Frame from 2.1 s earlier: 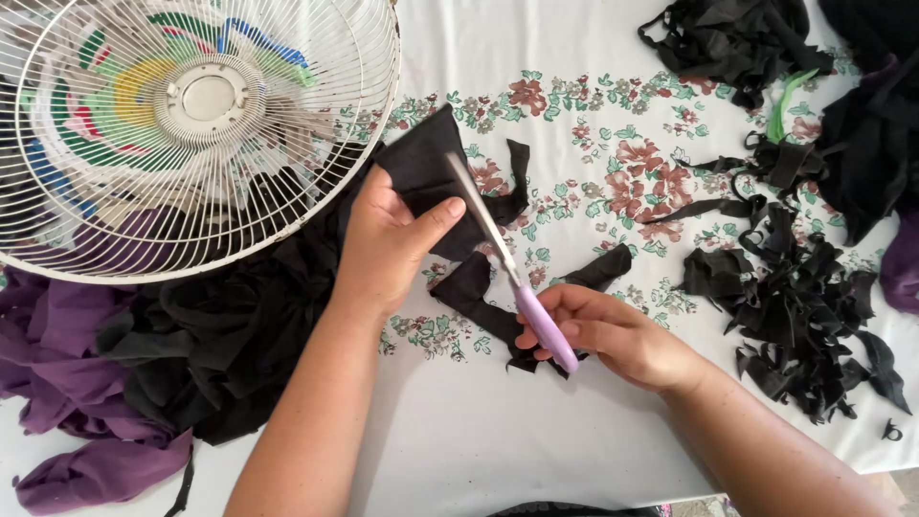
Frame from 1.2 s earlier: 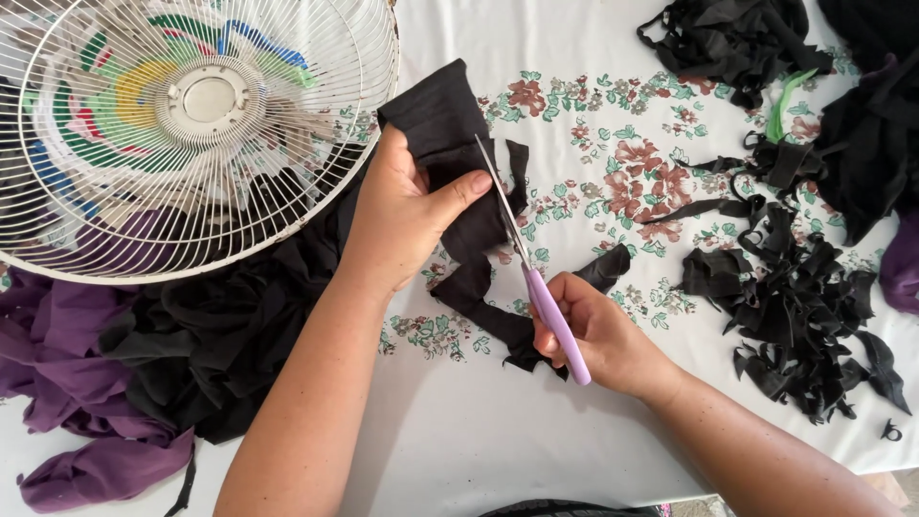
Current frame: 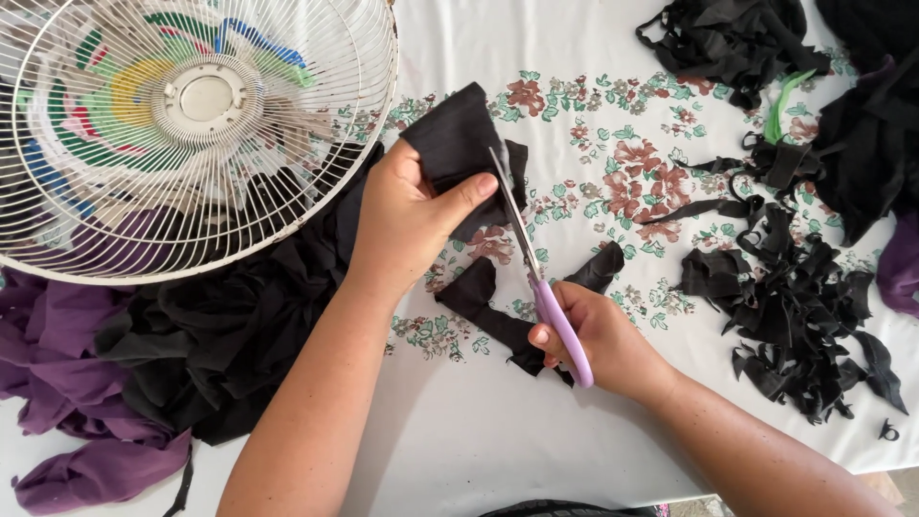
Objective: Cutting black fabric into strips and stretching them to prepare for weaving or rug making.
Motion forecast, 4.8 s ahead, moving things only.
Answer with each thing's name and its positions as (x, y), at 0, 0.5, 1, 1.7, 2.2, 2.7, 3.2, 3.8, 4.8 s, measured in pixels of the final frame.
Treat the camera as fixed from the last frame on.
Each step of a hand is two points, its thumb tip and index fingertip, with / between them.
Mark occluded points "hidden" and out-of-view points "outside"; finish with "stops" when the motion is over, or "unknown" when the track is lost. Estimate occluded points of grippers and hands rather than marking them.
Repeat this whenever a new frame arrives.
wide black fabric strip: (462, 151) (480, 166) (491, 188) (466, 162) (476, 170) (480, 183) (472, 171) (484, 186) (485, 184)
left hand: (492, 177)/(478, 151) (514, 197)/(487, 155) (527, 232)/(516, 179) (494, 180)/(493, 157) (505, 193)/(500, 149) (516, 217)/(514, 170) (497, 190)/(498, 162) (514, 216)/(512, 139) (518, 206)/(508, 170)

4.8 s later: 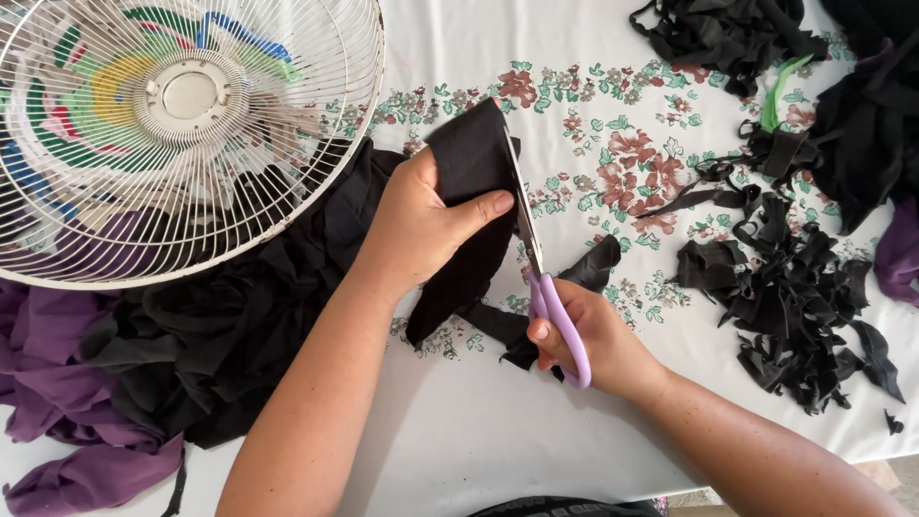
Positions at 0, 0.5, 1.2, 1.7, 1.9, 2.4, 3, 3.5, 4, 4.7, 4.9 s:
purple-handled scissors: (538, 273) (543, 266) (538, 270) (534, 273) (537, 274) (537, 272) (662, 168) (676, 171) stops
wide black fabric strip: (475, 180) (485, 193) (480, 265) (475, 264) (484, 279) (488, 272) (475, 294) (566, 318) (444, 323) (444, 336) (440, 323)
long black fabric strip: (503, 325) (503, 325) (503, 325) (503, 325) (503, 325) (503, 325) (503, 325) (503, 325) (503, 325) (516, 284) (516, 244)
curved black fabric scrap: (512, 153) (512, 153) (512, 153) (512, 153) (512, 153) (512, 153) (512, 153) (512, 153) (512, 153) (492, 193) (521, 149)
thin black fabric trimming: hidden hidden (530, 361) (530, 361) (530, 361) (530, 361) (530, 361) (530, 361) (504, 367) hidden hidden
left hand: (510, 201)/(499, 164) (521, 221)/(521, 172) (504, 184)/(498, 111) (481, 162)/(480, 161) (485, 164)/(484, 166) (488, 166)/(481, 168) (455, 182)/(478, 177) (572, 307)/(589, 321) (472, 237)/(452, 235) (470, 293)/(451, 275) (425, 241)/(417, 226)
right hand: (528, 325)/(533, 325) (531, 319)/(539, 321) (532, 323)/(534, 322) (529, 324)/(532, 324) (533, 328)/(532, 324) (529, 324)/(538, 327) (672, 220)/(715, 187) (580, 300)/(555, 274) (517, 372)/(498, 353) (513, 173)/(508, 155) (559, 162)/(547, 161)

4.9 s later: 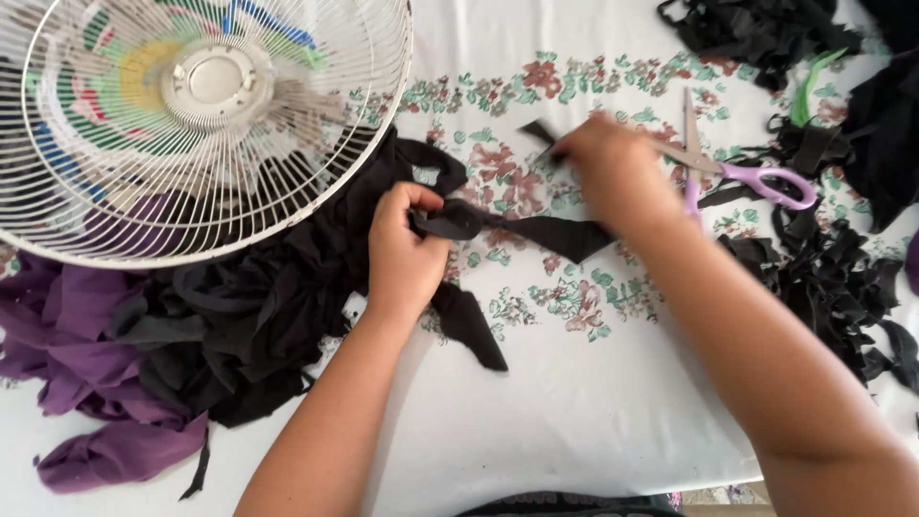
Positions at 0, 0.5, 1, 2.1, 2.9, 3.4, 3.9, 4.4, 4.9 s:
wide black fabric strip: (459, 313) (513, 290) (510, 283) (557, 318) (549, 318) (547, 323) (543, 330) stops
long black fabric strip: (546, 233) (584, 258) (571, 241) (448, 294) stops
left hand: (446, 232)/(438, 217) (534, 261)/(540, 234) (520, 254)/(528, 242) (555, 320)/(578, 227) (561, 283)/(554, 272) (560, 281)/(544, 274) (547, 275)/(554, 252) (538, 273)/(536, 264) (549, 287)/(552, 279)
right hand: (580, 155)/(567, 155) (638, 232)/(618, 214) (594, 246)/(591, 239) (573, 301)/(572, 304) (579, 266)/(587, 257) (582, 274)/(570, 279) (565, 279)/(569, 284) (569, 274)/(558, 279) (574, 297)/(571, 284)

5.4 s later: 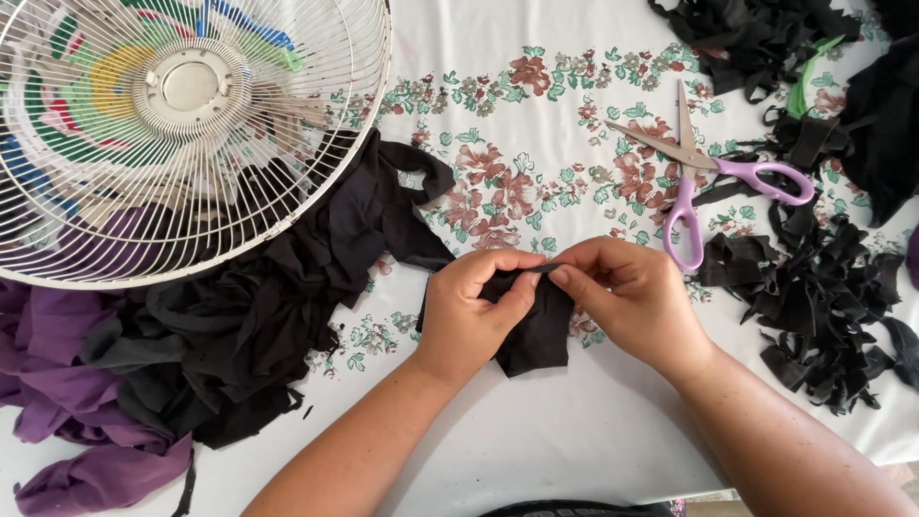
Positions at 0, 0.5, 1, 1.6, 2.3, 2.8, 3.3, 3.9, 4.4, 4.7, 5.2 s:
wide black fabric strip: (536, 336) (529, 338) (540, 338) (539, 310) (579, 212) (550, 304) (546, 313) (548, 297) (579, 284) (583, 277) (588, 342)
long black fabric strip: (427, 309) (427, 306) (430, 304) (427, 306) (473, 344) (509, 387) (510, 384) (502, 373) (506, 253) (466, 204) (432, 220)
left hand: (535, 278)/(539, 260) (526, 277)/(532, 268) (539, 295)/(552, 287) (541, 283)/(541, 273) (513, 259)/(510, 221) (572, 292)/(568, 257) (583, 304)/(564, 243) (542, 277)/(533, 276) (487, 271)/(488, 274) (409, 194)/(417, 235) (375, 201)/(387, 199)
right hand: (559, 279)/(557, 270) (566, 276)/(553, 281) (571, 282)/(572, 271) (579, 255)/(567, 253) (742, 134)/(736, 158) (592, 252)/(589, 261) (576, 260)/(574, 270) (630, 223)/(599, 214) (839, 154)/(830, 167) (852, 121)/(851, 126) (612, 226)/(608, 225)

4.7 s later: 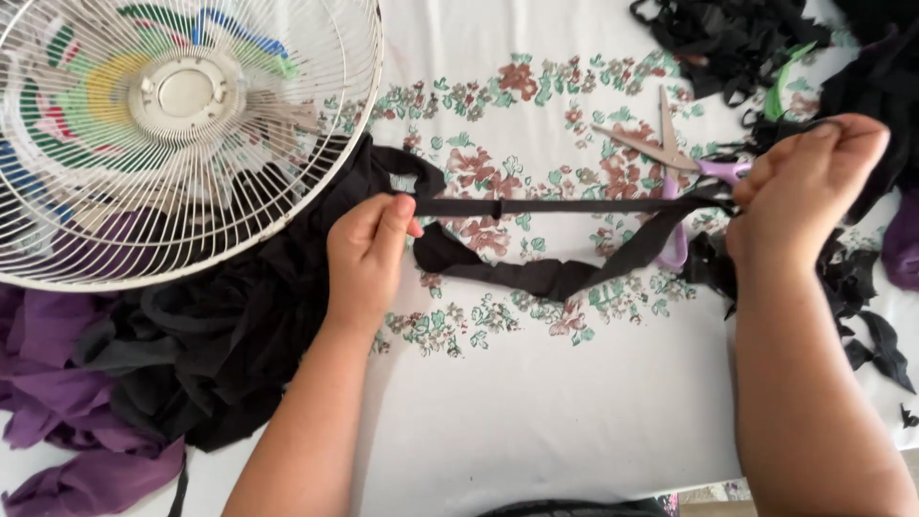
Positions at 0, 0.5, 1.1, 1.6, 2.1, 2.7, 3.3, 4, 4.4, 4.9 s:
wide black fabric strip: (574, 276) (580, 338) (581, 342) (556, 323) (557, 291) (562, 315) (558, 320) (547, 329) (538, 337) (537, 382)
long black fabric strip: (459, 207) (427, 223) (542, 286) (506, 267) (514, 281) (551, 264) (543, 274) (539, 292) (548, 270) (607, 224)
left hand: (405, 197)/(412, 238) (372, 203)/(383, 202) (524, 280)/(554, 249) (384, 223)/(416, 242) (477, 257)/(518, 230) (548, 283)/(541, 275) (546, 282)/(540, 258) (529, 294)/(516, 299) (540, 306)/(524, 310) (521, 280)/(512, 280)
right hand: (824, 123)/(824, 127) (601, 227)/(598, 226) (569, 249)/(568, 244) (712, 157)/(721, 170) (605, 213)/(614, 215) (582, 248)/(566, 255) (568, 258)/(557, 268) (570, 287)/(562, 278) (563, 299)/(568, 293) (686, 173)/(681, 179)

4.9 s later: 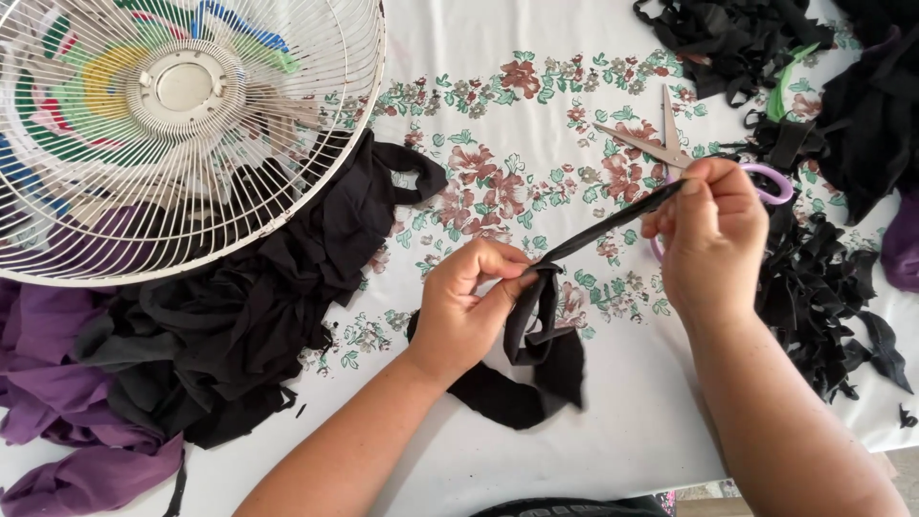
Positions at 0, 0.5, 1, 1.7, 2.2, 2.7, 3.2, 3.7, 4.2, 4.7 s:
wide black fabric strip: (538, 381) (540, 365) (517, 361) (538, 365) (504, 377) (501, 381) (495, 396) (491, 353) (490, 345) (477, 326)
long black fabric strip: (610, 224) (568, 269) (641, 203) (572, 239) (595, 250) (582, 256) (608, 261) (685, 251) (696, 310) (697, 317)
left hand: (524, 279)/(515, 279) (526, 276)/(530, 260) (508, 264)/(512, 255) (527, 264)/(528, 260) (523, 271)/(520, 239) (566, 307)/(552, 222) (561, 297)/(542, 315) (468, 233)/(483, 256) (463, 217)/(485, 234) (412, 197)/(444, 207)
right hand: (690, 174)/(685, 180) (549, 269)/(549, 253) (760, 143)/(775, 135) (597, 218)/(598, 225) (623, 204)/(636, 237) (608, 218)/(607, 253) (650, 197)/(672, 160) (570, 256)/(553, 250) (540, 284)/(534, 266) (542, 315)/(539, 313)

